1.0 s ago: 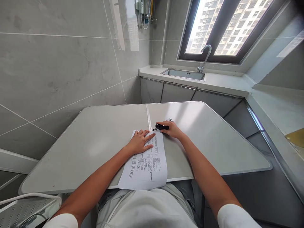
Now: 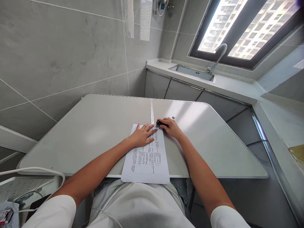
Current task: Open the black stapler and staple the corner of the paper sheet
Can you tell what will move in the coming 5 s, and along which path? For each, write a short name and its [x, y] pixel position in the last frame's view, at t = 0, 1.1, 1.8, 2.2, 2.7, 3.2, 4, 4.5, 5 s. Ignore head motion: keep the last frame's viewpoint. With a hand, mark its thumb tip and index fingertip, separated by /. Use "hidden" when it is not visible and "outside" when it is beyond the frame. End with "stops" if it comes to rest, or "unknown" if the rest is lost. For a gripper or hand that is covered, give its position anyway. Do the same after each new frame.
black stapler: [162, 124] [163, 122] [145, 139] [164, 135] [126, 132] stops
printed paper sheets: [146, 153] [147, 153] [146, 153] [164, 147] [182, 146] [182, 146] [182, 149] [179, 148] [167, 146]
left hand: [154, 139]/[158, 130] [153, 138]/[157, 130] [136, 120]/[138, 119] [139, 123]/[140, 123] [139, 123]/[140, 124] [140, 125]/[141, 126] [171, 150]/[175, 141] [165, 144]/[168, 136] [150, 140]/[151, 133]
right hand: [161, 125]/[157, 120] [167, 125]/[163, 119] [149, 140]/[148, 138] [165, 138]/[166, 136] [191, 126]/[190, 131] [189, 124]/[191, 129] [172, 125]/[170, 118] [169, 125]/[168, 117] [162, 122]/[164, 113]

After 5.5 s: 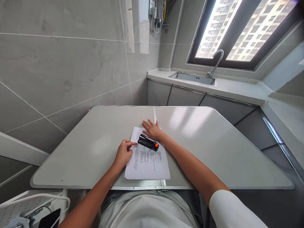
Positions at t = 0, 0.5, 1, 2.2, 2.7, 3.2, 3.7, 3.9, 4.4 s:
black stapler: [148, 142] [148, 142] [148, 142] [148, 142] [148, 142] [148, 142] [132, 141] [132, 141] [138, 142]
printed paper sheets: [147, 154] [131, 151] [128, 153] [127, 153] [127, 153] [127, 153] [127, 153] [127, 153] [134, 153]
left hand: [130, 152]/[137, 146] [115, 149]/[122, 146] [117, 145]/[120, 143] [118, 125]/[117, 130] [118, 125]/[117, 131] [119, 126]/[118, 131] [121, 129]/[120, 133] [121, 128]/[120, 133] [116, 125]/[114, 129]
right hand: [143, 131]/[142, 123] [128, 130]/[128, 123] [132, 127]/[130, 120] [173, 129]/[178, 134] [173, 128]/[178, 133] [138, 153]/[137, 140] [134, 150]/[135, 141] [136, 148]/[136, 143] [143, 153]/[143, 143]

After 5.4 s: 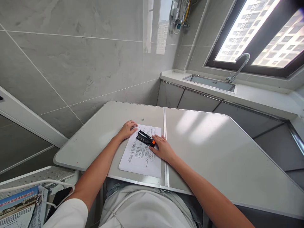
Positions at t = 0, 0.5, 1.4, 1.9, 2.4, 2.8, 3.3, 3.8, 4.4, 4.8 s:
black stapler: [146, 139] [148, 141] [150, 145] [152, 146] [158, 145] [163, 143] [167, 141] stops
printed paper sheets: [143, 149] [144, 152] [143, 157] [145, 152] [149, 153] [156, 146] [163, 143] [164, 143] [163, 147] [163, 147]
left hand: [137, 129]/[139, 127] [141, 130]/[143, 124] [141, 130]/[144, 129] [144, 131]/[146, 128] [144, 132]/[145, 123] [150, 139]/[153, 138] [157, 145]/[159, 139] [156, 144]/[159, 140] [156, 144]/[158, 140] [156, 146]/[158, 137]
right hand: [150, 147]/[150, 137] [154, 147]/[153, 141] [154, 148]/[156, 144] [156, 150]/[159, 146] [162, 149]/[164, 146] [168, 147]/[169, 144] [173, 147]/[174, 136] [167, 175]/[160, 166] [177, 142]/[177, 146] [166, 143]/[165, 138]

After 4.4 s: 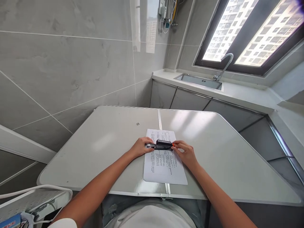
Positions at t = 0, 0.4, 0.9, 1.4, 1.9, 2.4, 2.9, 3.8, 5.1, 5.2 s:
black stapler: [162, 145] [162, 144] [164, 141] [168, 139] [167, 142] [164, 140] [166, 143] [165, 143] stops
left hand: [154, 149]/[155, 145] [153, 151]/[154, 141] [149, 136]/[154, 135] [148, 136]/[150, 132] [158, 146]/[158, 136] [159, 157]/[165, 142] [141, 127]/[143, 122] [144, 129]/[144, 129] [155, 144]/[157, 144] [155, 143]/[157, 143]
right hand: [174, 145]/[174, 149] [163, 147]/[162, 142] [168, 147]/[161, 146] [172, 142]/[169, 137] [165, 145]/[165, 138] [162, 153]/[158, 155] [181, 124]/[183, 125] [172, 132]/[168, 134] [164, 145]/[163, 139] [164, 145]/[163, 139]

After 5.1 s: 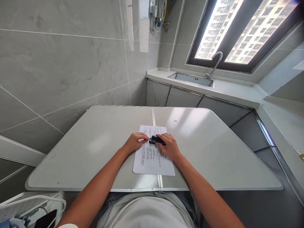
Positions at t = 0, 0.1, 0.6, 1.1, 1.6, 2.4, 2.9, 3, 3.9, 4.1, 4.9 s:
black stapler: [157, 141] [157, 140] [158, 138] [158, 139] [157, 140] [158, 141] [157, 145] [157, 144] [173, 138] [175, 136] [173, 139]
left hand: [148, 141]/[149, 141] [148, 140]/[149, 140] [146, 138]/[151, 140] [145, 135]/[147, 135] [148, 140]/[150, 137] [147, 140]/[148, 140] [149, 143]/[149, 141] [150, 142]/[150, 141] [157, 149]/[157, 140] [165, 164]/[164, 146] [167, 172]/[171, 153]
right hand: [157, 141]/[156, 136] [157, 141]/[156, 136] [158, 139]/[158, 135] [158, 140]/[158, 135] [157, 142]/[156, 137] [157, 142]/[157, 137] [155, 147]/[154, 142] [155, 146]/[155, 141] [172, 139]/[169, 134] [175, 137]/[172, 132] [171, 140]/[168, 134]

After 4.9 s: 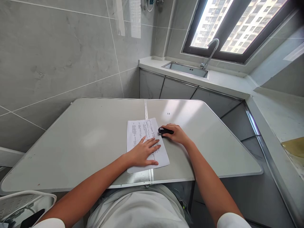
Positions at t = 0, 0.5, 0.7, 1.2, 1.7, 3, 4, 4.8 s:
black stapler: [166, 132] [164, 127] [164, 127] [162, 127] [161, 128] [160, 128] [151, 132] [175, 135]
printed paper sheets: [146, 144] [149, 157] [150, 159] [150, 159] [149, 158] hidden [148, 154] [178, 148]
left hand: [159, 166]/[163, 147] [158, 161]/[164, 149] [157, 149]/[160, 137] unknown
right hand: [163, 134]/[160, 128] [162, 130]/[160, 123] [163, 128]/[159, 121] [163, 128]/[159, 123] [163, 128]/[158, 124] [162, 129]/[157, 127] [151, 136]/[152, 133] [177, 138]/[176, 133]

